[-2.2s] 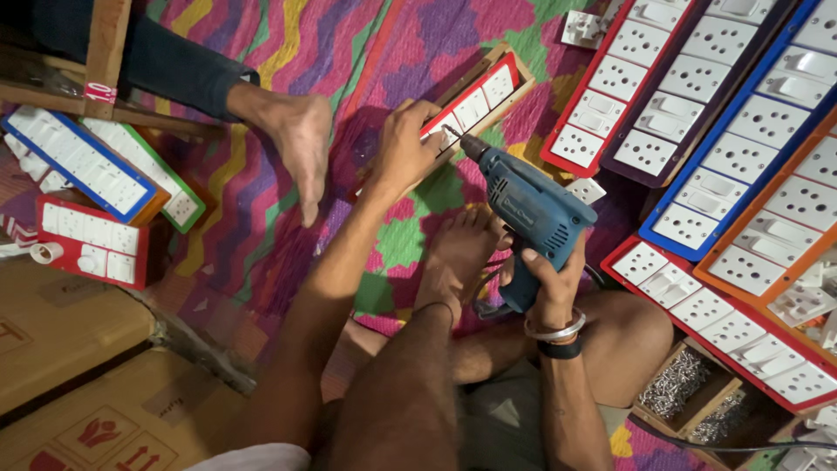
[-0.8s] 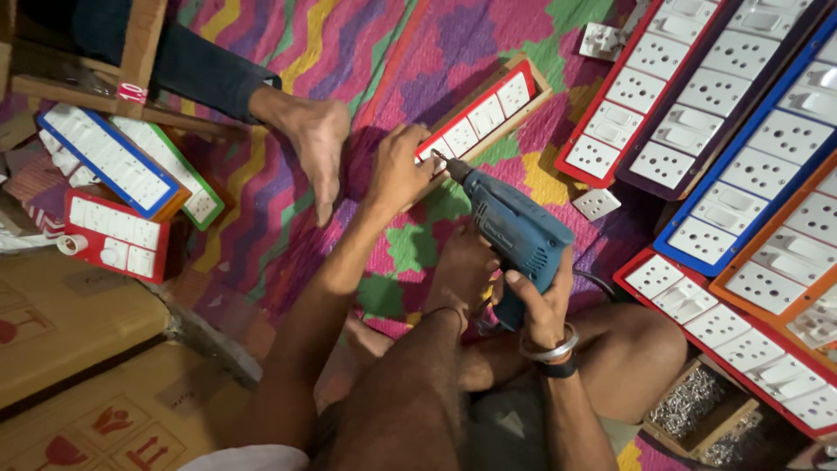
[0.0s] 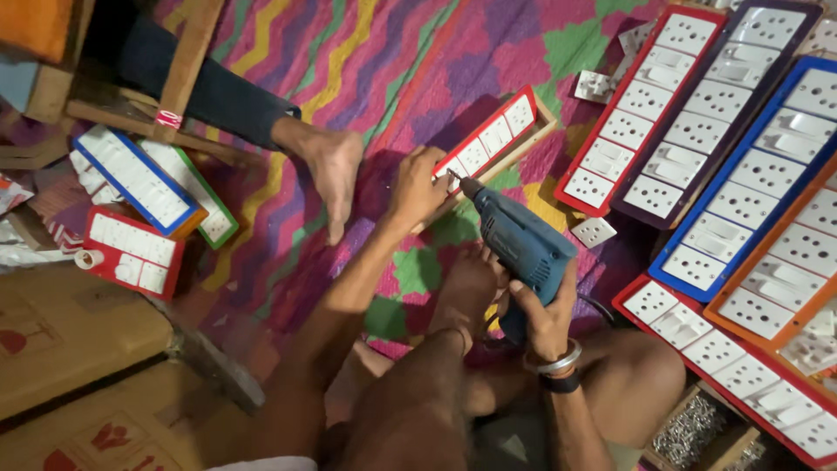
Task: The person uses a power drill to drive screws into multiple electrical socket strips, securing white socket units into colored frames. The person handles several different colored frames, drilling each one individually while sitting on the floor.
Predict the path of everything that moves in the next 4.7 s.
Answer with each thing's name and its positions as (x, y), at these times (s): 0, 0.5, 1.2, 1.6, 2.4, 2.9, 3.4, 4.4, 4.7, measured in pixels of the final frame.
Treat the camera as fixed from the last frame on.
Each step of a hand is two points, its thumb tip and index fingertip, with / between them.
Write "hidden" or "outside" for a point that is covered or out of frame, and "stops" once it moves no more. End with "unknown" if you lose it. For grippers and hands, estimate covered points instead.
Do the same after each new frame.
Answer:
blue power drill: (523, 246) (517, 254) (509, 259) (508, 260) (497, 259) (490, 267) (491, 267) (488, 267) (479, 269)
left hand: (447, 176)/(444, 159) (438, 186)/(433, 164) (428, 191)/(424, 171) (430, 191)/(423, 175) (432, 192)/(425, 170) (413, 200)/(410, 182) (415, 200)/(411, 186) (416, 199)/(411, 181) (415, 200)/(415, 189)
right hand: (512, 288)/(543, 249) (508, 299)/(534, 258) (501, 305)/(530, 264) (500, 304)/(526, 263) (493, 302)/(525, 260) (486, 315)/(512, 268) (487, 315)/(512, 269) (485, 314)/(515, 263) (480, 316)/(510, 263)

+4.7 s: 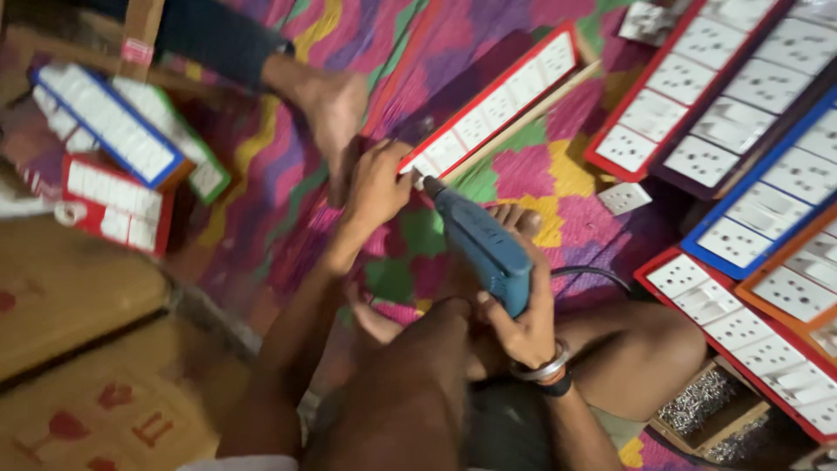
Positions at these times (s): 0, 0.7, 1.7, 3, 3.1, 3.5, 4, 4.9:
blue power drill: (485, 247) (611, 227) (617, 105) (557, 18) stops
red-framed socket panel: (487, 115) (492, 99) hidden hidden outside outside hidden hidden
wooden base box of red panel: (504, 135) (527, 120) (423, 74) outside outside outside hidden hidden
orange-framed socket panel: (786, 281) (786, 281) (786, 281) (786, 281) (786, 281) (786, 281) (786, 281) (546, 125)
wooden base box of orange panel: hidden hidden hidden hidden hidden hidden outside (631, 90)
left hand: (413, 168)/(413, 157) (439, 171)/(422, 125) (440, 127)/(449, 110) (454, 150)/(429, 110) (451, 155)/(432, 121) (448, 131)/(437, 102) (447, 102)/(428, 77) (511, 164)/(527, 132)
right hand: (486, 296)/(519, 241) (596, 268)/(626, 230) (595, 161)/(634, 116) outside outside outside outside (583, 222)/(649, 159)

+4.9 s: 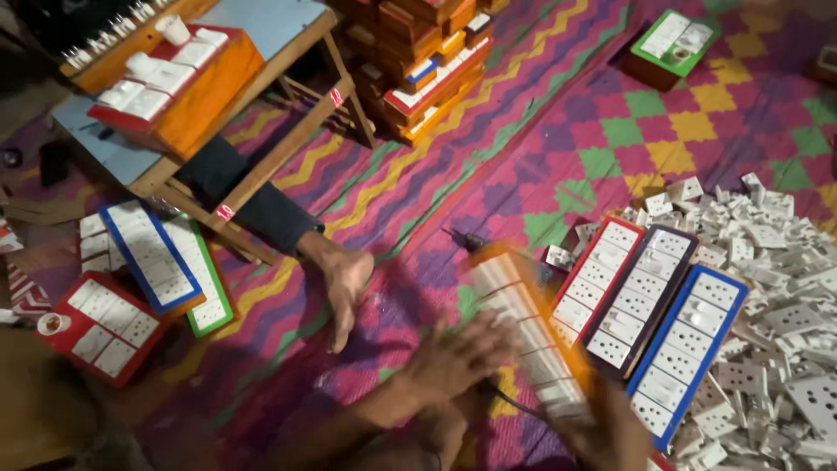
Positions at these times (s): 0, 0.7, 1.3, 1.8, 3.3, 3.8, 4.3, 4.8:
blue power drill: (476, 245) (476, 245) (523, 274) (603, 276) (641, 332) (635, 334) (627, 326) (627, 329)
orange-framed socket panel: (530, 338) (453, 314) (408, 305) (415, 307) (488, 259) (493, 256) (507, 266) (503, 272)
wooden base box of orange panel: (560, 327) (464, 334) (420, 318) (425, 324) (486, 276) (491, 276) (501, 285) (501, 285)
left hand: (490, 361)/(510, 340) (445, 357)/(424, 303) (421, 329)/(402, 283) (424, 338)/(410, 287) (471, 283)/(469, 239) (478, 278)/(478, 237) (493, 284)/(493, 254) (535, 263)/(545, 250)
right hand: (536, 414)/(574, 372) (526, 348)/(539, 336) (540, 319)/(522, 312) (593, 359)/(569, 321) (596, 390)/(593, 356) (586, 390)/(594, 355) (577, 384)/(579, 354) (577, 378)/(575, 344)

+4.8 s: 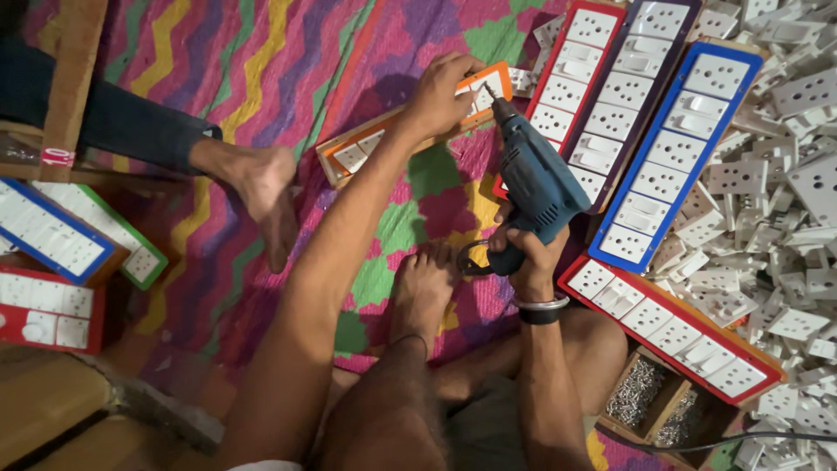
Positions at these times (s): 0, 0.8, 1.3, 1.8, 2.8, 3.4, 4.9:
blue power drill: (539, 183) (537, 181) (515, 192) (513, 190) (492, 197) (468, 202) (454, 194)
orange-framed socket panel: (418, 122) (418, 124) (419, 122) (420, 122) (419, 124) (418, 120) (423, 105)
left hand: (472, 94)/(481, 71) (465, 101)/(478, 68) (462, 106)/(459, 83) (460, 107)/(460, 84) (440, 119)/(441, 92) (419, 119)/(418, 100) (399, 118)/(396, 99)
right hand: (517, 235)/(516, 194) (513, 230)/(513, 196) (493, 242)/(495, 207) (490, 237)/(496, 209) (473, 239)/(481, 217) (453, 251)/(460, 227) (440, 247)/(438, 229)

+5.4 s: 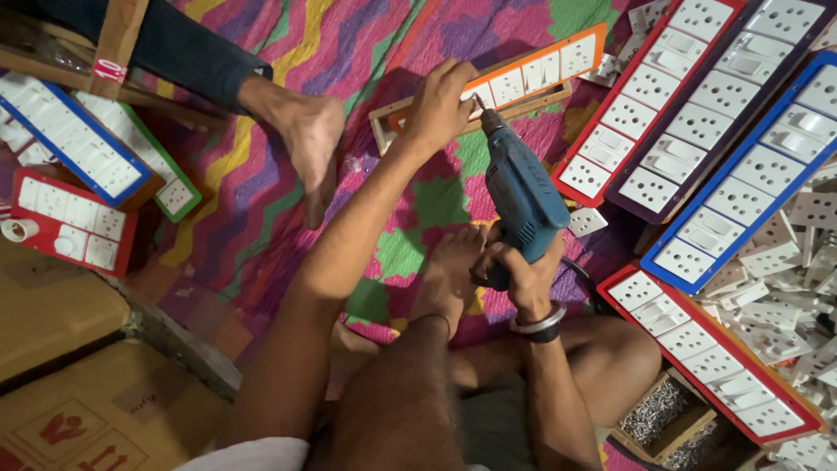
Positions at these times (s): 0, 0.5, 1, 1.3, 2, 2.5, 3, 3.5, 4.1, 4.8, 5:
blue power drill: (524, 195) (518, 200) (504, 206) (500, 204) (499, 207) (498, 202) (483, 205) (480, 206) (461, 213) (446, 214) (447, 218)
left hand: (471, 100)/(472, 77) (464, 115)/(472, 81) (452, 114)/(452, 91) (451, 116)/(450, 93) (448, 114)/(450, 94) (449, 124)/(450, 96) (437, 122)/(436, 98) (434, 123)/(433, 101) (413, 132)/(414, 104) (414, 130)/(414, 111) (416, 134)/(419, 112)
right hand: (500, 246)/(501, 222) (492, 248)/(509, 219) (483, 257)/(500, 225) (480, 256)/(497, 223) (478, 255)/(498, 223) (480, 248)/(499, 220) (469, 255)/(498, 197) (466, 254)/(500, 193) (455, 265)/(482, 199) (443, 266)/(469, 197) (446, 269)/(478, 202)

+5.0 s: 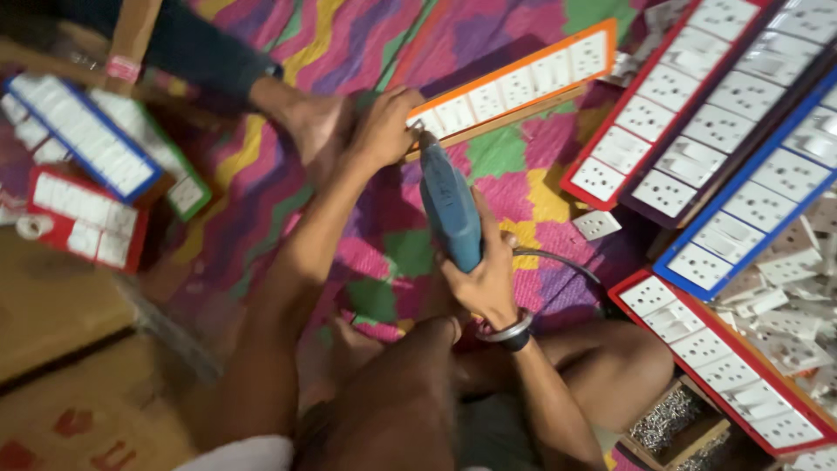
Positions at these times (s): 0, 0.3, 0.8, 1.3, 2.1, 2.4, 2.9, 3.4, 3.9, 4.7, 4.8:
blue power drill: (450, 209) (578, 212) (587, 218) (597, 218) (623, 183) (630, 182) (626, 181) (600, 190) (595, 185) (582, 194) (581, 193)
orange-framed socket panel: (505, 92) (511, 93) (491, 100) (469, 109) (463, 111) (473, 113) stops
left hand: (420, 127)/(423, 104) (531, 77)/(535, 28) unknown
right hand: (449, 261)/(481, 193) (538, 258)/(559, 225) (555, 255)/(576, 223) (563, 261)/(577, 225) (600, 234)/(600, 193) (606, 233)/(602, 193) (606, 225)/(598, 198) (577, 238)/(575, 201) (572, 231)/(568, 202) (557, 244)/(556, 207) (558, 244)/(558, 207)

